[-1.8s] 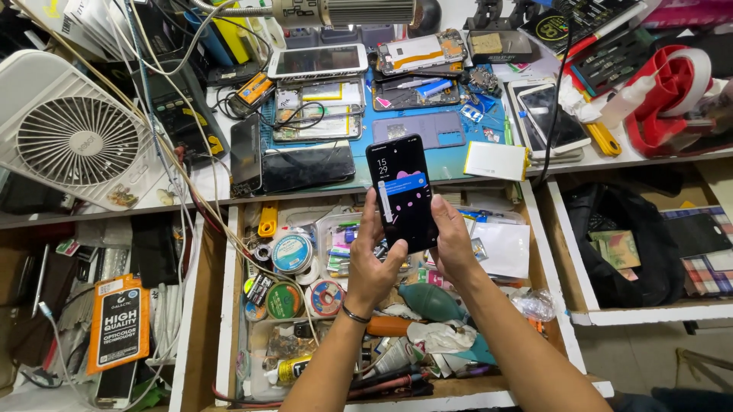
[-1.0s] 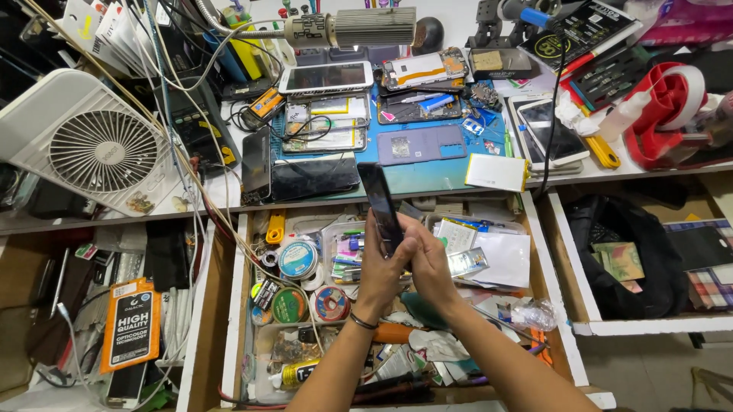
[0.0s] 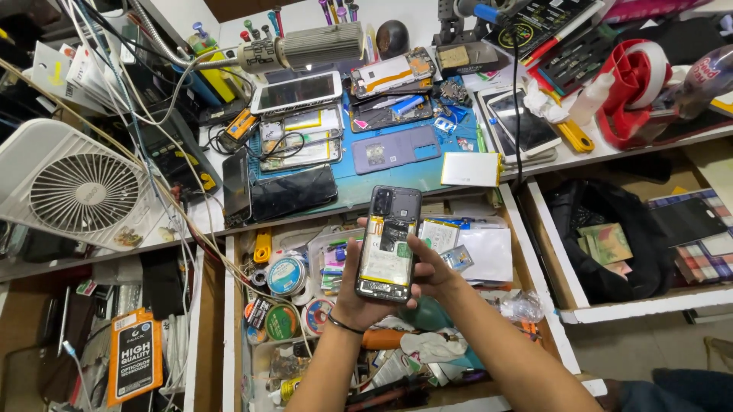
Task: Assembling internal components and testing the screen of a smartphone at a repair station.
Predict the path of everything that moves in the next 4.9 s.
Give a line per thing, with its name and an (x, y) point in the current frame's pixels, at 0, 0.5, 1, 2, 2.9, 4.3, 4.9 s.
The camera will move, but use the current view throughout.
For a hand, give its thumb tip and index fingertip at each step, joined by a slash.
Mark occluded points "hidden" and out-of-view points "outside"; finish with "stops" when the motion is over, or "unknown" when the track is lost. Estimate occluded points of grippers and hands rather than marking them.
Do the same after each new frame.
black smartphone with exposed internals: (389, 244) (414, 228) (446, 212) (442, 213) (439, 216) stops
left hand: (347, 236)/(413, 243) (362, 239)/(417, 254) (378, 174)/(383, 127) (380, 139)/(375, 138) (384, 138)/(382, 137) (454, 115)/(439, 125) (391, 177)/(386, 133)
right hand: (400, 234)/(359, 216) (434, 211)/(385, 204) (491, 191)/(413, 182) (481, 192)/(409, 184) (482, 191)/(405, 187) (481, 192)/(406, 188) (488, 194)/(400, 192)

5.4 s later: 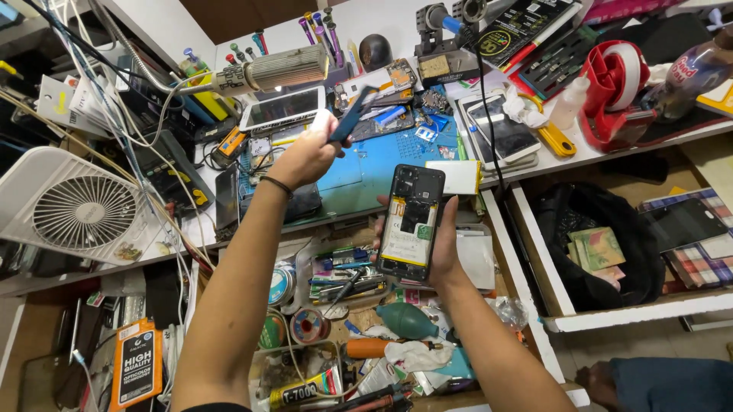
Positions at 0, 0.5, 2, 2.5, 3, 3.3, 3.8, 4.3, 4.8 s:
black smartphone with exposed internals: (410, 223) (407, 228) (398, 230) (389, 236) (383, 241) (381, 241) (389, 248) (390, 234) (387, 226)
phone back cover, black outside and purple inside: (353, 114) (355, 226) (397, 232) (387, 236) (379, 241) (377, 241) (386, 249) (386, 235) (383, 225)
left hand: (343, 149)/(341, 140) (379, 274)/(346, 234) (416, 271)/(391, 225) (398, 283)/(376, 235) (379, 288)/(373, 241) (381, 282)/(374, 237) (394, 291)/(390, 214) (392, 265)/(392, 215) (387, 252)/(384, 216)
right hand: (462, 199)/(377, 198) (449, 208)/(387, 195) (432, 214)/(375, 205) (414, 216)/(372, 208) (405, 225)/(372, 209) (404, 227)/(370, 207) (402, 231)/(363, 205) (395, 244)/(371, 215) (387, 237)/(369, 209)

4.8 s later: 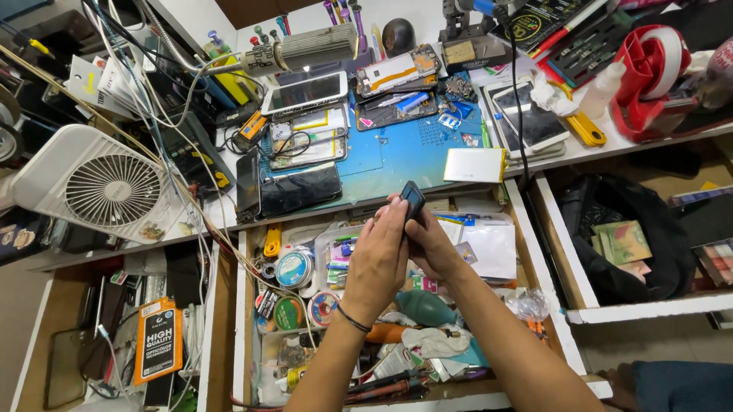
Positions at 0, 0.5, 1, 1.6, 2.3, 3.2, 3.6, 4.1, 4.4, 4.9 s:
black smartphone with exposed internals: (409, 212) (410, 212) (406, 212) (419, 245) (411, 239) (409, 229) (427, 221) (418, 221) (415, 224) (412, 223)
phone back cover, black outside and purple inside: (407, 209) (408, 208) (403, 209) (420, 244) (415, 237) (409, 227) (402, 224) (364, 176) (388, 169) (391, 171)
left hand: (408, 237)/(406, 201) (406, 240)/(407, 203) (404, 238)/(402, 202) (436, 306)/(416, 246) (421, 299)/(386, 245) (419, 277)/(382, 221) (414, 279)/(381, 216) (347, 202)/(348, 191) (365, 185)/(350, 169) (368, 173)/(370, 167)
right hand: (408, 222)/(389, 195) (408, 227)/(390, 193) (400, 217)/(389, 192) (453, 222)/(394, 205) (448, 218)/(386, 197) (444, 203)/(383, 194) (460, 204)/(405, 193) (461, 192)/(387, 193) (459, 191)/(383, 199) (449, 190)/(385, 202)

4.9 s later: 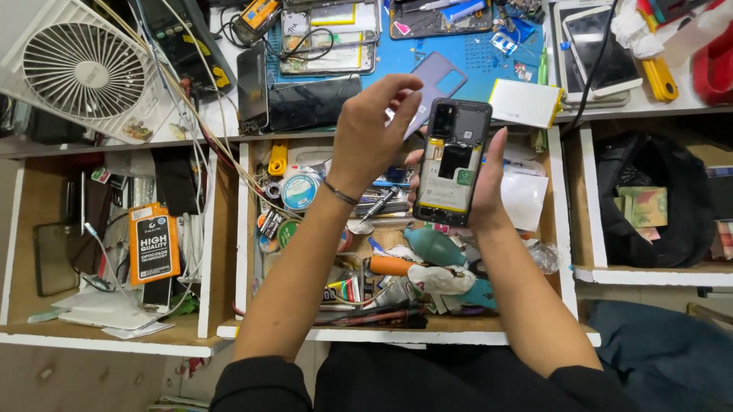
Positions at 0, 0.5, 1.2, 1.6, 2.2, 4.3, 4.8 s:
black smartphone with exposed internals: (451, 162) (465, 151) (456, 149) (437, 149) (454, 155) (486, 148) (488, 139)
left hand: (419, 96)/(420, 89) (366, 218)/(377, 199) (397, 308)/(403, 301) (424, 345)/(430, 343) (461, 368)/(481, 369) outside outside
right hand: (503, 131)/(424, 133) (484, 129)/(442, 130) (453, 156)/(435, 129) (436, 159)/(426, 128) (452, 168)/(476, 105) (513, 144)/(486, 173) (515, 141)/(492, 169)

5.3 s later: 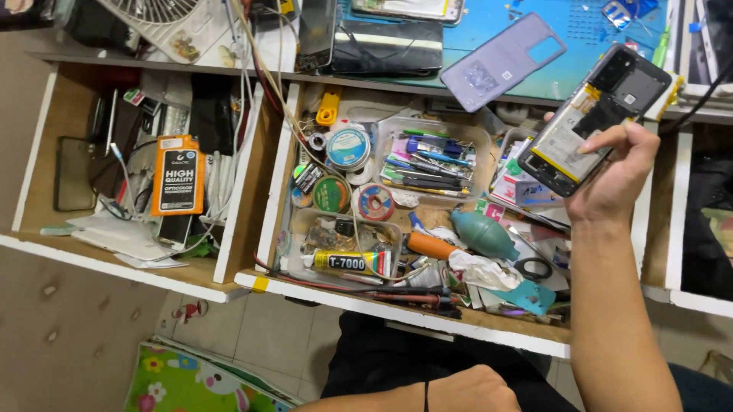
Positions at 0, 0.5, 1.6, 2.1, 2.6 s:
left hand: outside outside/(481, 411) outside outside (588, 320)/(614, 341)
right hand: (629, 127)/(592, 158) (620, 128)/(587, 161) (629, 123)/(594, 159) (642, 117)/(603, 153) (649, 116)/(610, 153)

